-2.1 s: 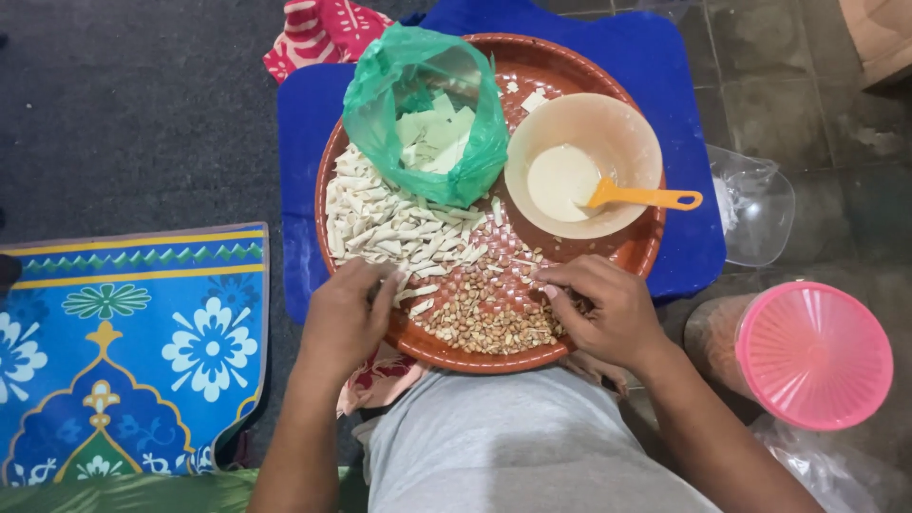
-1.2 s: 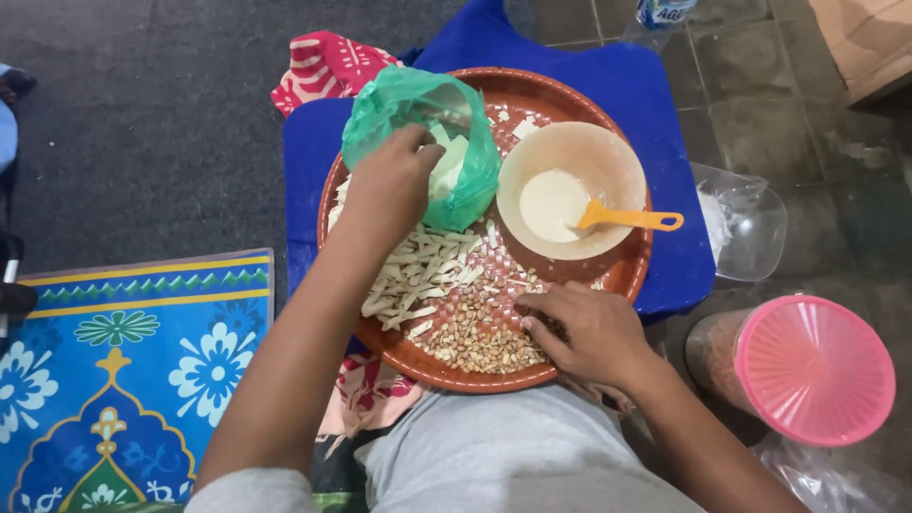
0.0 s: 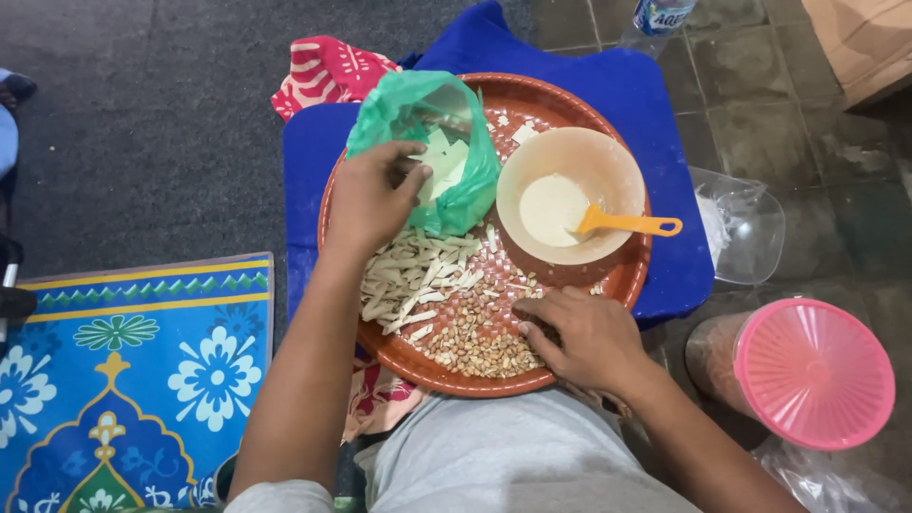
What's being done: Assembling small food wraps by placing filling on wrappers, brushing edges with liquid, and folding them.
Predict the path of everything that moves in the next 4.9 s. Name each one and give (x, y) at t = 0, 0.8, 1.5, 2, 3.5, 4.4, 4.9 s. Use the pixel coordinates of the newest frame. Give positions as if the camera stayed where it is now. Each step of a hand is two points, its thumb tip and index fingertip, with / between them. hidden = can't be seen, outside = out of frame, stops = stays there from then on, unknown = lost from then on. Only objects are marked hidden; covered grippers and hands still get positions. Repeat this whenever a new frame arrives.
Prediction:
green plastic bag: (430, 150) (430, 155) (423, 150) (432, 159) (420, 152) (447, 152) (450, 159)
small square dough wrapper: hidden hidden hidden hidden hidden (462, 153) (428, 158)
left hand: (417, 173)/(420, 152) (439, 134)/(435, 122) (420, 165)/(425, 166) (453, 160)/(444, 144) (464, 169)/(459, 162) (454, 142)/(457, 136) (432, 156)/(430, 157)

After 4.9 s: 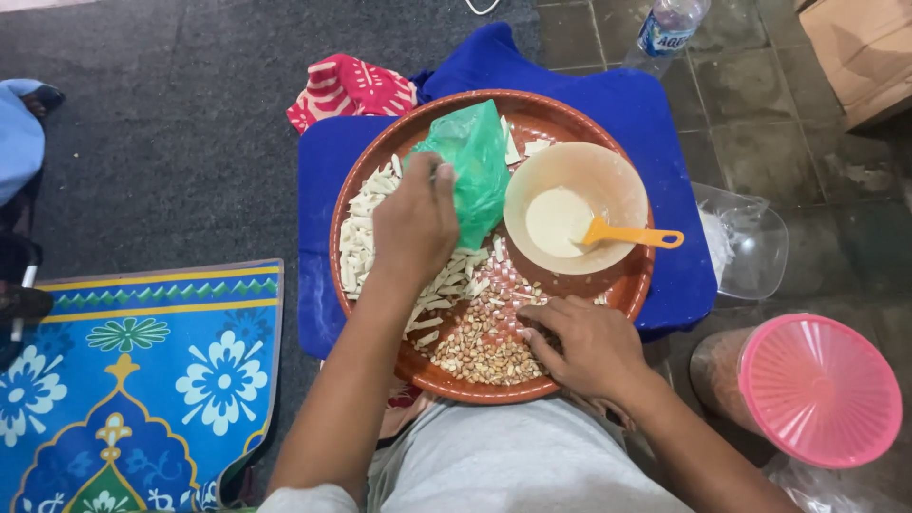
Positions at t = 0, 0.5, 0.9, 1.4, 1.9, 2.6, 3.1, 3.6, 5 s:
orange pastry brush: (627, 235) (627, 235) (627, 235) (623, 242) (630, 244) (597, 256) (609, 247) (613, 243) (621, 223)
small square dough wrapper: (442, 171) (447, 193) (519, 223) (541, 219) (545, 228) (536, 217) (540, 220) (540, 220) (501, 222)
left hand: (446, 169)/(443, 171) (440, 176)/(441, 181) (513, 212)/(513, 209) (530, 218)/(530, 198) (534, 220)/(517, 203) (524, 210)/(507, 189) (529, 212)/(504, 196) (527, 215)/(500, 201) (483, 223)/(459, 225)
right hand: (532, 336)/(529, 318) (534, 337)/(529, 321) (625, 260)/(694, 218) (644, 256)/(636, 238) (661, 279)/(649, 255) (627, 291)/(617, 270) (629, 279)/(622, 260) (641, 278)/(635, 260) (651, 270)/(658, 265)

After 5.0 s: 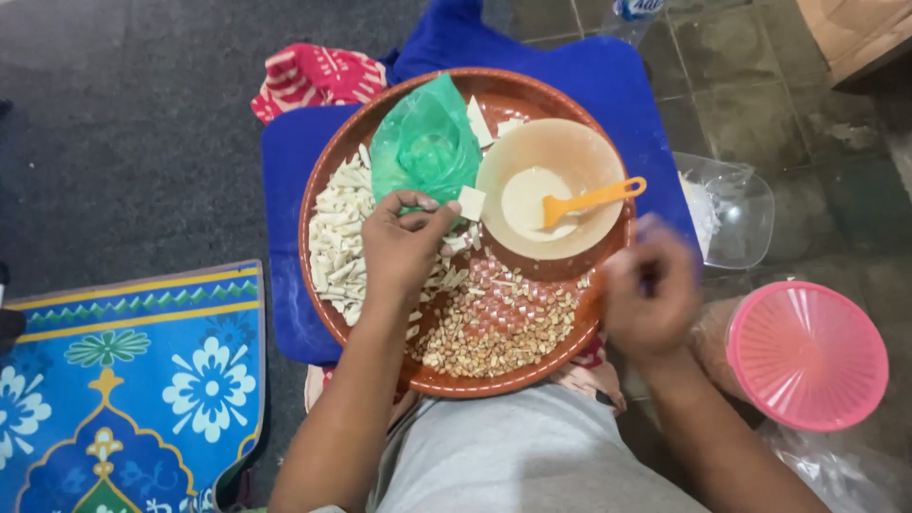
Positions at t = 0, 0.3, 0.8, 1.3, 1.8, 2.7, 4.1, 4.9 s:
small square dough wrapper: (472, 202) (466, 212) (472, 215) (493, 205) (503, 208) (507, 206) (529, 225) (534, 229)
left hand: (453, 205)/(429, 209) (451, 213)/(425, 216) (454, 217)/(431, 221) (484, 209)/(463, 219) (494, 211)/(472, 212) (504, 210)/(475, 199) (530, 232)/(480, 205) (532, 230)/(493, 199)
right hand: (626, 242)/(632, 236) (499, 298)/(497, 293) (495, 300)/(493, 290) (504, 217)/(505, 216) (515, 206)/(510, 202) (530, 223)/(512, 206) (541, 239)/(536, 226) (559, 249)/(541, 227)

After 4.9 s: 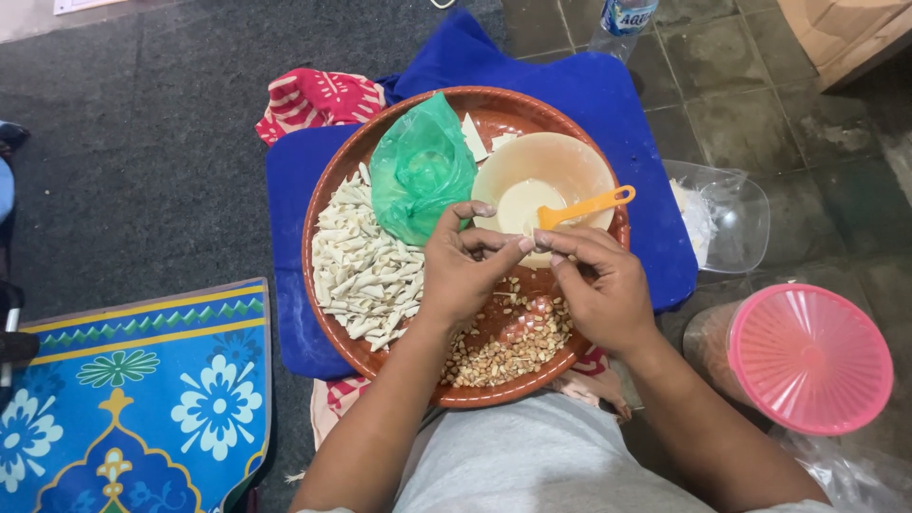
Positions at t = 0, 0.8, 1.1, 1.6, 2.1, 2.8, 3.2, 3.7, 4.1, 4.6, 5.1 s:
small square dough wrapper: (532, 241) (534, 241) (525, 243) (517, 234) (514, 238) (311, 268) (306, 296) hidden hidden hidden hidden
left hand: (529, 242)/(490, 213) (527, 242)/(493, 204) (516, 240)/(479, 213) (508, 235)/(473, 212) (512, 235)/(462, 213) (315, 282)/(265, 282) (317, 308)/(272, 297) (353, 325)/(348, 289) (352, 325)/(347, 293) (380, 359)/(376, 376) (464, 415)/(479, 444)
right hand: (556, 260)/(538, 240) (557, 258)/(539, 239) (549, 262)/(541, 230) (534, 275)/(523, 241) (543, 272)/(534, 247) (499, 456)/(477, 423) unknown

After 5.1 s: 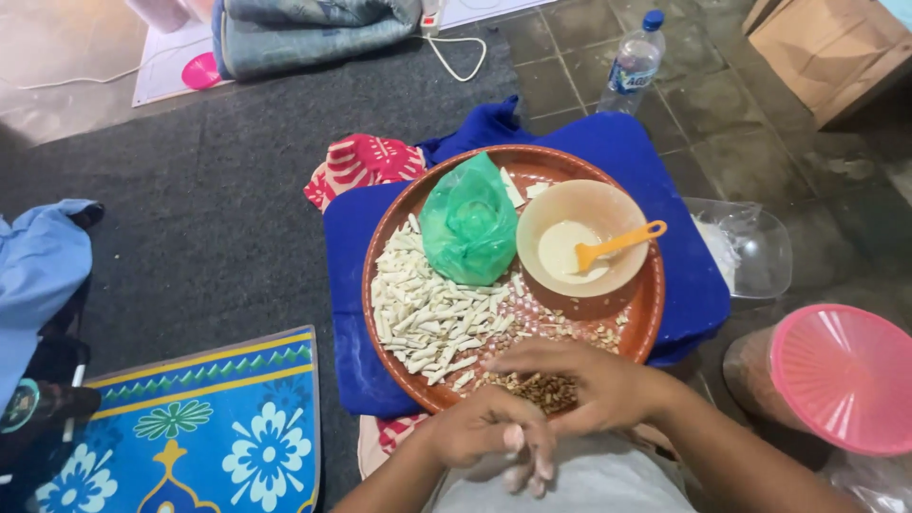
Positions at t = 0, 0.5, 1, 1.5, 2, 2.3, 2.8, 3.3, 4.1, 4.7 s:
green plastic bag: (469, 221) (469, 221) (469, 221) (469, 221) (469, 221) (469, 221) (469, 221) (469, 221) (461, 219) (449, 218)
left hand: (525, 439)/(540, 470) (520, 429)/(558, 454) (486, 396)/(552, 440) (528, 388)/(534, 363) (521, 397)/(526, 376) (521, 393)/(527, 376) (526, 406)/(530, 393) (486, 313)/(489, 300) (455, 166)/(450, 138) (454, 178)/(453, 158)
right hand: (550, 446)/(498, 372) (532, 454)/(485, 362) (523, 453)/(488, 398) (546, 387)/(529, 344) (550, 382)/(548, 378) (547, 381)/(547, 373) (560, 341)/(562, 360) (565, 331)/(563, 358) (499, 240)/(476, 233) (463, 251)/(470, 234)

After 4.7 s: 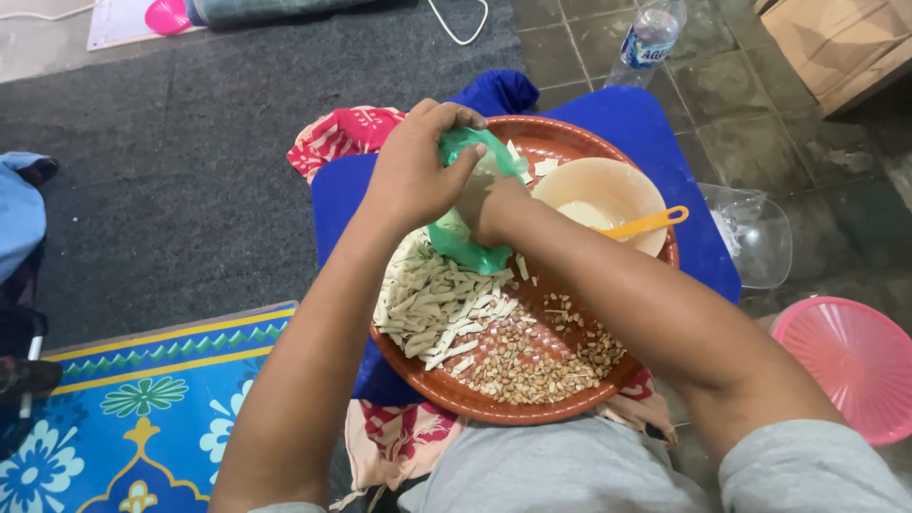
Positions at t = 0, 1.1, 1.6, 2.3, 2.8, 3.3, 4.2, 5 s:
orange pastry brush: (640, 225) (640, 225) (640, 225) (640, 225) (640, 225) (626, 231) (665, 248) (656, 256)
small square dough wrapper: hidden hidden hidden (614, 259) (578, 297) (546, 259) (565, 225) (576, 234)
left hand: (479, 155)/(480, 132) (476, 168)/(471, 146) (489, 165)/(487, 147) (504, 258)/(497, 240) (590, 314)/(578, 282) (542, 261)/(538, 253) (554, 235)/(543, 225) (569, 241)/(558, 231)
right hand: (472, 234)/(478, 216) (473, 212)/(489, 204) (461, 188)/(469, 200) (632, 254)/(626, 236) (596, 307)/(593, 273) (658, 220)/(698, 192) (675, 270)/(664, 251) (672, 282)/(665, 261)

